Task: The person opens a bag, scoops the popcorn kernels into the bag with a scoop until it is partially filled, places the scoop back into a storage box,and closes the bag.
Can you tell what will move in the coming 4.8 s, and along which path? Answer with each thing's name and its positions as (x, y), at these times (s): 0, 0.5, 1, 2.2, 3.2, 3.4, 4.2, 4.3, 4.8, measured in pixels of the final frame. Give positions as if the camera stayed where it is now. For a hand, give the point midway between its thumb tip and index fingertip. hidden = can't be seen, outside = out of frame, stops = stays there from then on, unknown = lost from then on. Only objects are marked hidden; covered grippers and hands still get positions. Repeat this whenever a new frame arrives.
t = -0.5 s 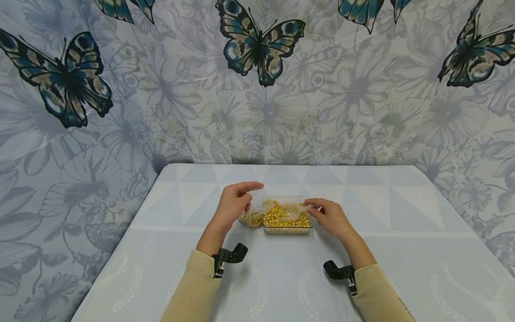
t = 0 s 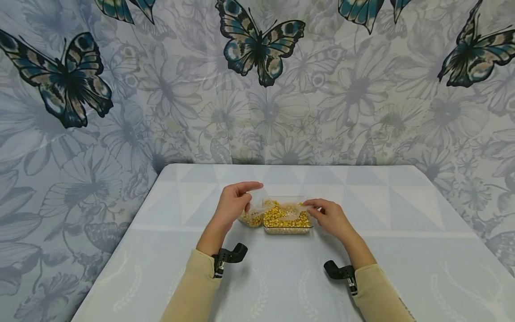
translucent plastic scoop: (291, 211) (291, 211) (291, 211) (290, 209) (291, 202) (291, 199) (293, 192) stops
right hand: (306, 209) (305, 209) (306, 209) (311, 206) (316, 200) (317, 198) (322, 192) stops

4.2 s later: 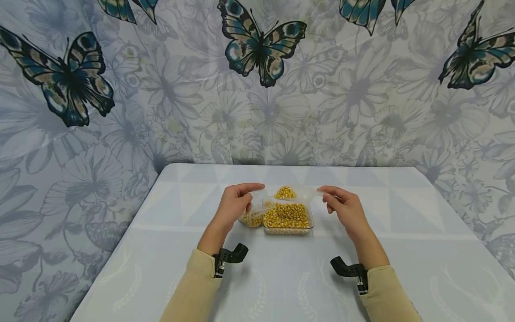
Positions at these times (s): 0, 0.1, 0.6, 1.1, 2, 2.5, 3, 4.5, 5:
translucent plastic scoop: (294, 192) (293, 192) (291, 191) (286, 195) (283, 197) (283, 197) (284, 196) (287, 195) (291, 193)
right hand: (322, 192) (322, 192) (320, 191) (314, 193) (310, 193) (309, 194) (308, 193) (311, 192) (316, 190)

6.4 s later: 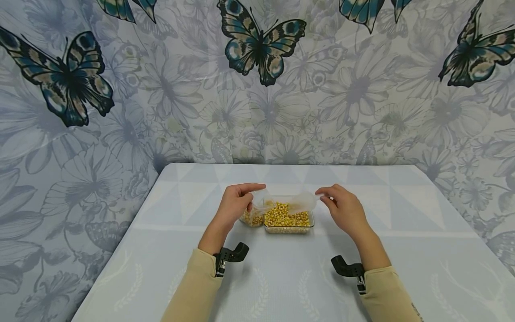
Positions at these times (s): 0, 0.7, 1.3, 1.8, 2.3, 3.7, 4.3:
translucent plastic scoop: (302, 202) (296, 209) (295, 210) (291, 210) stops
right hand: (319, 197) (312, 205) (309, 208) (305, 210) (305, 210) (310, 207) (315, 203)

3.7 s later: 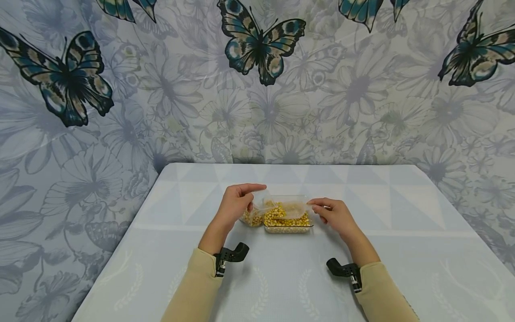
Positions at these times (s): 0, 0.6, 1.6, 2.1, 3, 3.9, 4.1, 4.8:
translucent plastic scoop: (291, 209) (291, 206) (294, 197) (294, 193) (288, 195) stops
right hand: (311, 206) (315, 202) (320, 194) (322, 191) (316, 192) (311, 192) stops

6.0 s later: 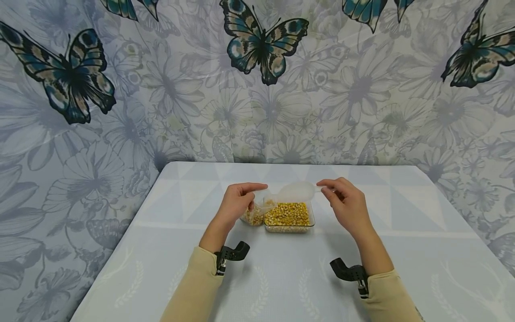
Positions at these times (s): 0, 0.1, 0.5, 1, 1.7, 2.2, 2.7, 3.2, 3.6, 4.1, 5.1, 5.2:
translucent plastic scoop: (297, 191) (297, 192) (300, 196) (305, 200) (309, 204) (301, 208) (296, 210) (292, 210) stops
right hand: (321, 188) (322, 188) (322, 190) (323, 194) (326, 198) (317, 203) (312, 206) (308, 209) (306, 209) (307, 207) (314, 203) (314, 202)

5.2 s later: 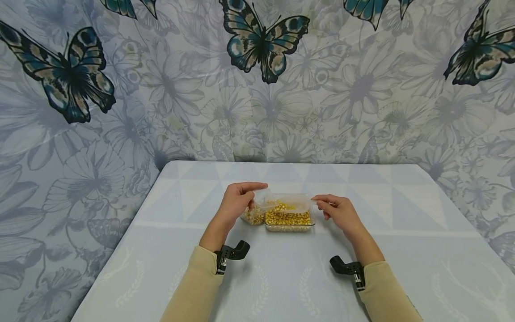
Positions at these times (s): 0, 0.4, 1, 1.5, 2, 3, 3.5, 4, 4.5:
translucent plastic scoop: (291, 206) (292, 201) (294, 195) (293, 192) (288, 194) (286, 195) (288, 195) (293, 193) (300, 190)
right hand: (315, 201) (318, 198) (321, 193) (322, 190) (315, 191) (310, 193) (312, 191) (316, 190) (323, 187)

